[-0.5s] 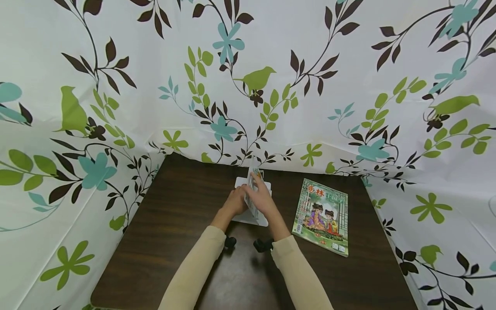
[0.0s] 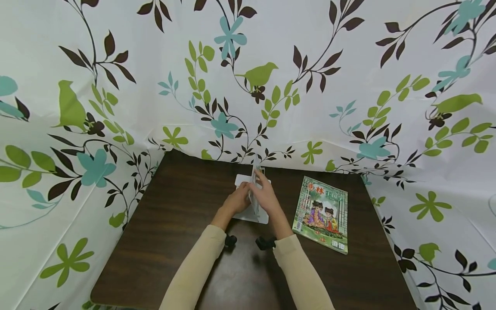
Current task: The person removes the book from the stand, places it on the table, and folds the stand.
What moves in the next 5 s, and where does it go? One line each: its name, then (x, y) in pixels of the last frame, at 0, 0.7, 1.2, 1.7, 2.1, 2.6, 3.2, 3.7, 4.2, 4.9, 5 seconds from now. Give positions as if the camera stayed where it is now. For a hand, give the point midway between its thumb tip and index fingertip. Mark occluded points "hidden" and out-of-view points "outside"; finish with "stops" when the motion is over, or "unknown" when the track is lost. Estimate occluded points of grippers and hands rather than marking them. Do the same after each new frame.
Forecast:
left hand: (250, 193) (253, 193) (253, 190) (256, 191) (257, 193) (256, 195) (256, 196) (256, 196) (258, 190) (254, 173) (253, 173)
right hand: (250, 176) (259, 176) (260, 176) (262, 176) (263, 175) (262, 176) (262, 177) (262, 176) (262, 175) (256, 179) (255, 182)

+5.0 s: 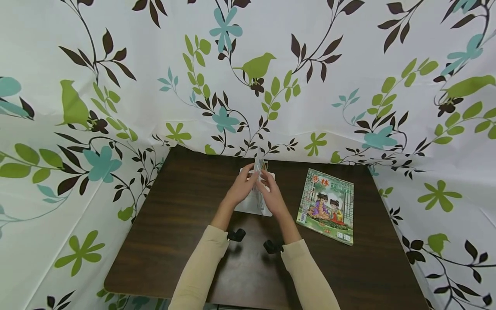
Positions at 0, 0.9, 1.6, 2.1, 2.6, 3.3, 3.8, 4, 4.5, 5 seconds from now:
left hand: (255, 167) (240, 172) (227, 178) (225, 184) (224, 190) (224, 192) (225, 192) (226, 195) (223, 202) (221, 212)
right hand: (257, 176) (243, 189) (235, 194) (235, 199) (235, 203) (236, 204) (237, 202) (242, 193) (264, 177) (268, 179)

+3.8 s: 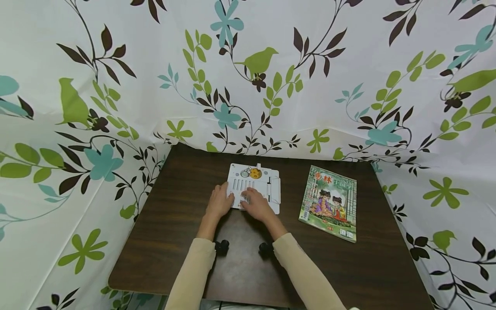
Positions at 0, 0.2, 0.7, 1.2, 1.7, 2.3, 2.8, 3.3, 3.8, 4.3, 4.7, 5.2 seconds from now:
left hand: (226, 189) (228, 192) (225, 200) (223, 210) (225, 212) (227, 209) (226, 205) (222, 197) (220, 188) (222, 180) (222, 171) (226, 167)
right hand: (239, 199) (245, 191) (266, 174) (270, 176) (271, 179) (272, 182) (275, 184) (275, 190) (274, 197) (274, 204) (272, 211) (274, 216)

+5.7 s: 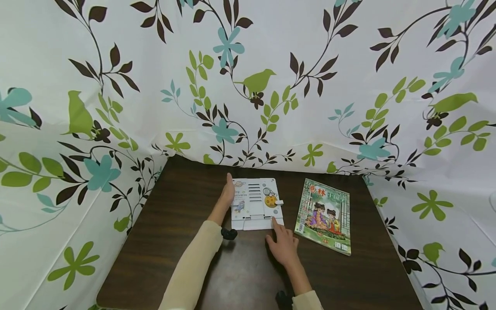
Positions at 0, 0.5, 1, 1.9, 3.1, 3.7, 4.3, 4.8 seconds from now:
left hand: (231, 180) (232, 176) (239, 201) (246, 232) (244, 230) (242, 228) (243, 223) (228, 205)
right hand: (268, 229) (267, 232) (271, 229) (266, 232) (265, 230) (263, 230) (265, 225) (282, 210)

